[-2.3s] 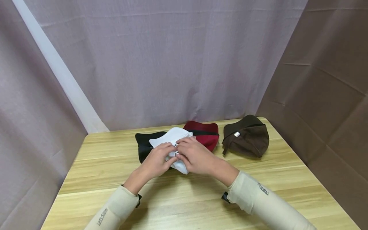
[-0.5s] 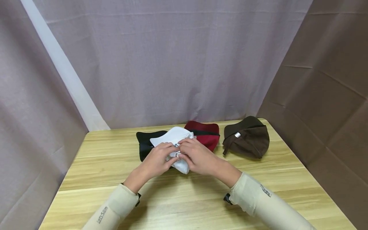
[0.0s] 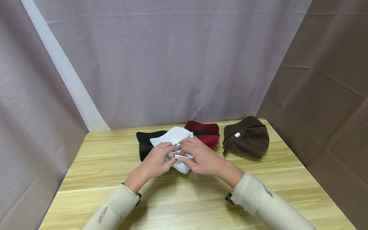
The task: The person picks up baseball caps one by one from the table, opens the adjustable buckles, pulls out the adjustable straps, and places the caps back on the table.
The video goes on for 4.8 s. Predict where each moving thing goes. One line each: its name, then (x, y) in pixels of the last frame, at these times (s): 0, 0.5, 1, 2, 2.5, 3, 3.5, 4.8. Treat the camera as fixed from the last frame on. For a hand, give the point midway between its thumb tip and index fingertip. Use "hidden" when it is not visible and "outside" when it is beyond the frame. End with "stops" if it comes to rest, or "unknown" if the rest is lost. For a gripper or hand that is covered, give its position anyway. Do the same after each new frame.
right hand: (186, 158) (184, 154) (188, 151) stops

